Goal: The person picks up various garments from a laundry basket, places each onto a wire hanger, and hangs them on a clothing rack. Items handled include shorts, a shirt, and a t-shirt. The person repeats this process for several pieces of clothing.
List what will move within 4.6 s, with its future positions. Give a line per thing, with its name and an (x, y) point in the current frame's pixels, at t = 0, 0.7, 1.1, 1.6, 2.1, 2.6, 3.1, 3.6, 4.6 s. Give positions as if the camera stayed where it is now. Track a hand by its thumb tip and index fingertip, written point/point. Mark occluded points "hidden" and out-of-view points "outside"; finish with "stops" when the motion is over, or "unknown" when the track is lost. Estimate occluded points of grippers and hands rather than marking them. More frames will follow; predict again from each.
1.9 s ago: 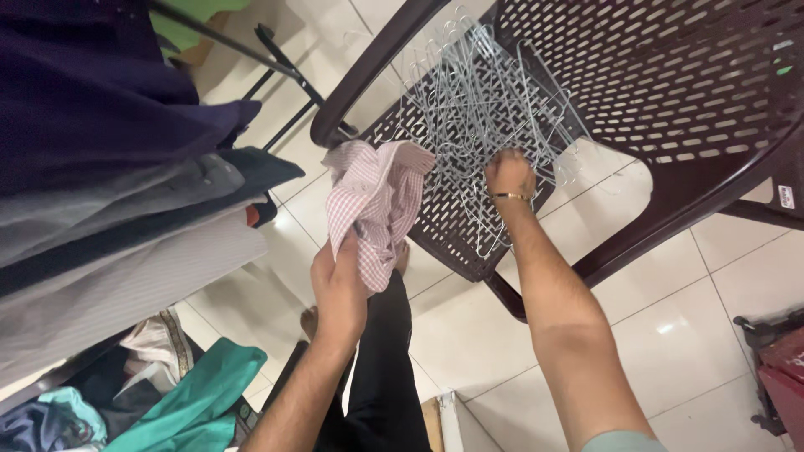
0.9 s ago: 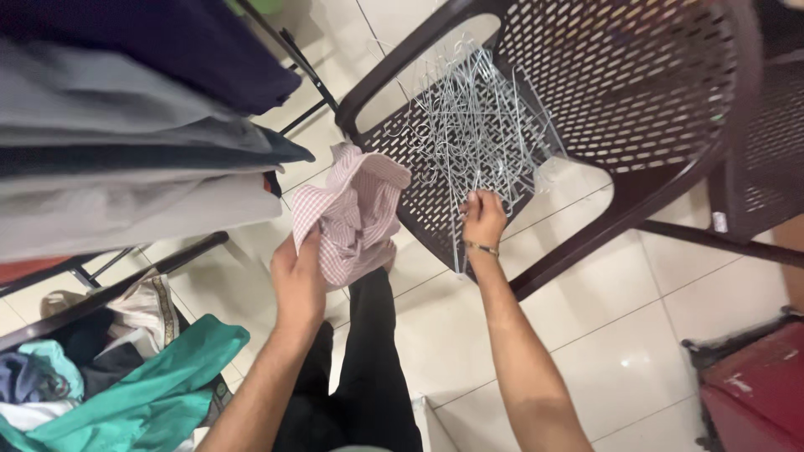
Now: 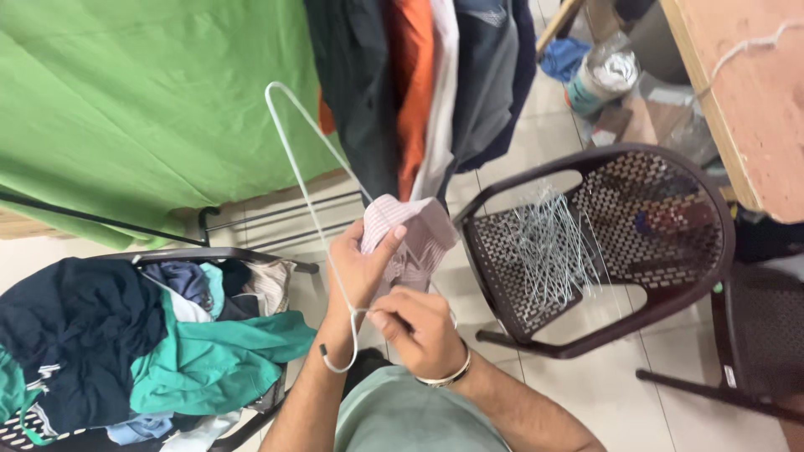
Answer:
pink checked shirt: (412, 239) (318, 257) (289, 273) (272, 260) (254, 267) (335, 277) (299, 280) (323, 284) (307, 258)
wire hanger: (324, 213) (303, 210) (319, 101) (317, 187) (296, 251) (324, 246) (317, 242) (327, 222) (311, 197)
left hand: (399, 233)/(389, 229) (307, 239)/(296, 223) (276, 214)/(272, 213) (190, 169)/(225, 218) (178, 193)/(156, 202) (268, 221)/(250, 203) (252, 226)/(227, 217) (258, 246)/(258, 214) (199, 234)/(209, 212)
right hand: (379, 312)/(378, 310) (406, 201)/(364, 190) (445, 144)/(401, 139) (429, 186)/(394, 197) (352, 265)/(337, 255) (340, 246)/(331, 248) (345, 237)/(337, 243) (336, 217)/(328, 222) (320, 198)/(317, 149)

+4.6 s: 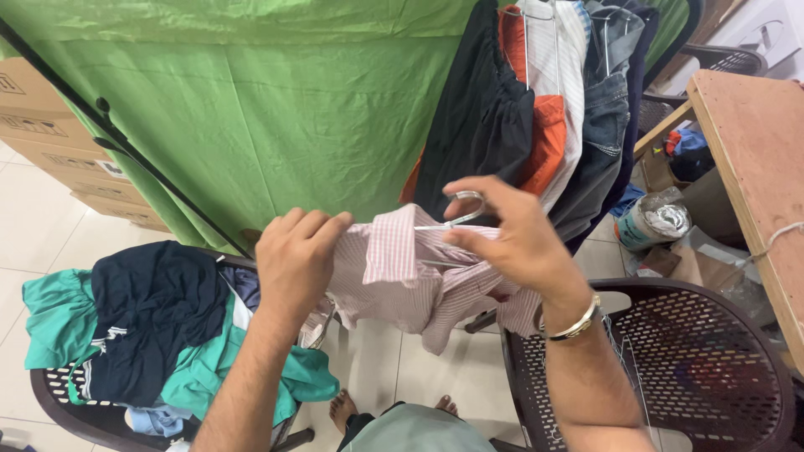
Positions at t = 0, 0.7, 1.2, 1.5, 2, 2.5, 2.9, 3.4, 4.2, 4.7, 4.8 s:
pink checked shirt: (412, 276) (403, 277) (392, 245) (400, 233) (376, 260) (384, 279) (402, 274) (374, 253) (345, 246) (360, 225) (365, 222)
wire hanger: (430, 230) (410, 224) (373, 200) (364, 190) (390, 219) (386, 219) (377, 222) (381, 198) (345, 181) (380, 149) (383, 144)
left hand: (331, 235)/(346, 220) (309, 246)/(324, 227) (292, 245)/(293, 223) (280, 245)/(284, 228) (286, 245)/(298, 218) (308, 272)/(309, 238) (330, 246)/(332, 228) (332, 219)/(335, 202) (300, 208)/(304, 191) (284, 194)/(284, 187) (306, 195)/(303, 188)
right hand: (445, 232)/(449, 196) (479, 218)/(478, 206) (423, 268)/(423, 271) (421, 273)/(433, 267) (433, 233)/(439, 210) (432, 229)/(438, 213) (433, 228)/(433, 215) (417, 222)/(424, 205) (390, 210)/(399, 178) (416, 180)/(428, 172) (418, 174)/(430, 165)

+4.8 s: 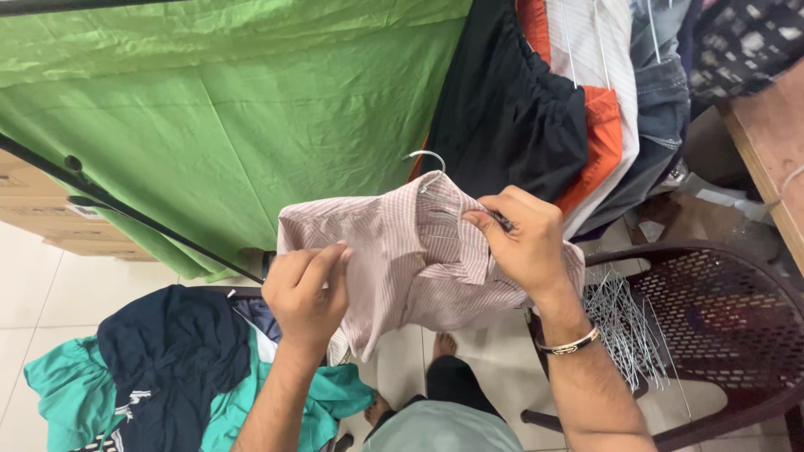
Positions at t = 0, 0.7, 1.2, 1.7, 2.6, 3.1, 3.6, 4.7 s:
pink checked shirt: (404, 264) (446, 199) (436, 173) (481, 183) (482, 120) (481, 141) stops
wire hanger: (433, 195) (455, 126) (436, 71) (505, 20) outside (519, 4) hidden hidden
left hand: (344, 252)/(342, 248) (417, 178)/(410, 188) (429, 125)/(401, 93) (496, 110)/(468, 60) (517, 111)/(483, 73) (517, 158)/(478, 112) (348, 300)/(332, 271) (398, 359)/(393, 340)
right hand: (465, 214)/(478, 203) (474, 149)/(491, 142) (456, 158)/(453, 133) (523, 123)/(528, 91) (523, 101)/(531, 69) (536, 136)/(553, 102) (333, 290)/(329, 267) (401, 360)/(396, 353)

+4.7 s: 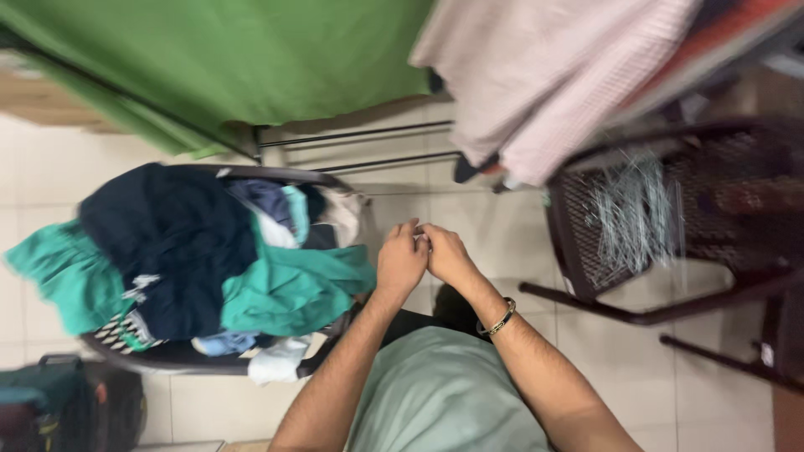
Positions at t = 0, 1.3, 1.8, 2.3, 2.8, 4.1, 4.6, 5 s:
wire hanger: hidden (617, 201) (622, 188) (630, 198) (505, 280) (335, 202) (339, 202) (346, 201)
navy polo shirt with white trim: (170, 245) (170, 245) (170, 245) (170, 245) (170, 245) (170, 245) (207, 231) (210, 236)
left hand: (423, 238)/(415, 220) (580, 240)/(574, 224) (587, 242)/(578, 225) (605, 240)/(579, 218) (516, 253)/(515, 268) (258, 248)/(233, 245) (223, 267)/(204, 263) (215, 269)/(196, 263)
right hand: (423, 240)/(418, 233) (610, 218)/(620, 216) (627, 212)/(630, 212) (605, 237)/(604, 233) (507, 277)/(503, 277) (336, 197)/(332, 211) (335, 210)/(332, 217) (344, 215)/(343, 222)

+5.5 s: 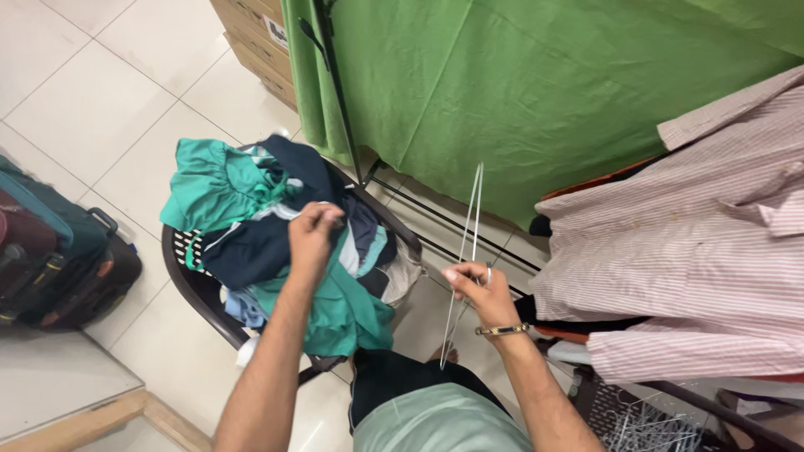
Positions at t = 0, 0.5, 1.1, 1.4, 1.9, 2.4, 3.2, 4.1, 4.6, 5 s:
wire hanger: (465, 257) (571, 208) (619, 186) (625, 190) (690, 235) (738, 289) (669, 395) (663, 383) (642, 379) (617, 393)
navy polo shirt with white trim: (276, 220) (490, 292) (585, 281) (576, 295) (598, 281) (594, 310) (646, 360) (560, 316) (550, 317) (557, 311)
left hand: (335, 216)/(339, 219) (589, 321)/(613, 311) (543, 283)/(550, 215) (589, 266)/(589, 234) (605, 219)/(576, 227) (605, 282)/(602, 221) (557, 310)/(561, 272) (491, 212)/(499, 224) (518, 270)/(514, 267) (503, 206)/(497, 222)
right hand: (450, 276)/(444, 275) (534, 269)/(538, 256) (623, 267)/(654, 254) (634, 279)/(664, 257) (654, 290)/(658, 289) (713, 315)/(713, 309) (735, 337)/(748, 328) (659, 358)/(670, 344) (681, 365)/(674, 351) (707, 352)/(678, 341)

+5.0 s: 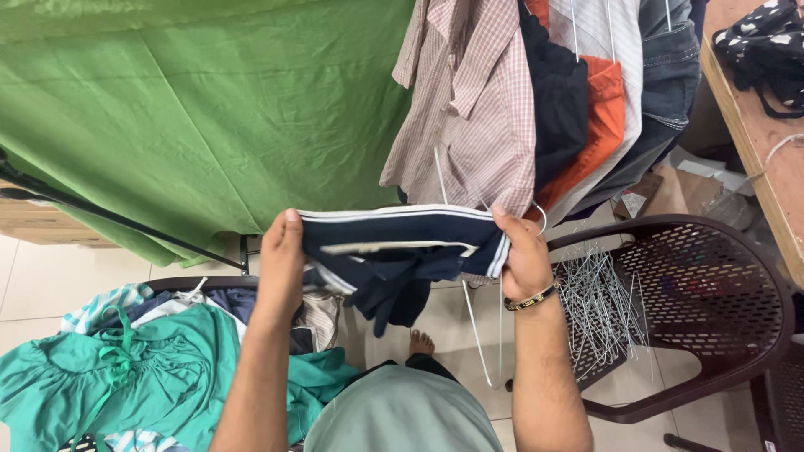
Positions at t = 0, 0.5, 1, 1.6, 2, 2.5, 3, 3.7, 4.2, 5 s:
wire hanger: (475, 282) (468, 226) (473, 237) (470, 205) (463, 212) (431, 201) (466, 235) (359, 236) (380, 259) (398, 237)
navy polo shirt with white trim: (396, 257) (381, 261) (373, 246) (368, 255) (364, 260) (322, 259) (332, 258) (327, 269) (375, 283) (386, 282)
left hand: (298, 211)/(310, 226) (327, 250)/(318, 220) (358, 205)/(351, 183) (313, 229)/(292, 208) (302, 230)/(296, 228) (325, 201)/(315, 223) (331, 196)/(339, 216) (257, 185)/(255, 172) (322, 217)/(340, 192) (361, 240)/(373, 204)
right hand: (502, 209)/(484, 215) (495, 208)/(474, 220) (431, 252)/(441, 237) (446, 226)/(440, 206) (437, 227)/(434, 209) (461, 250)/(438, 197) (544, 238)/(488, 211) (421, 272)/(408, 277) (381, 265)/(394, 281) (411, 235)/(409, 251)

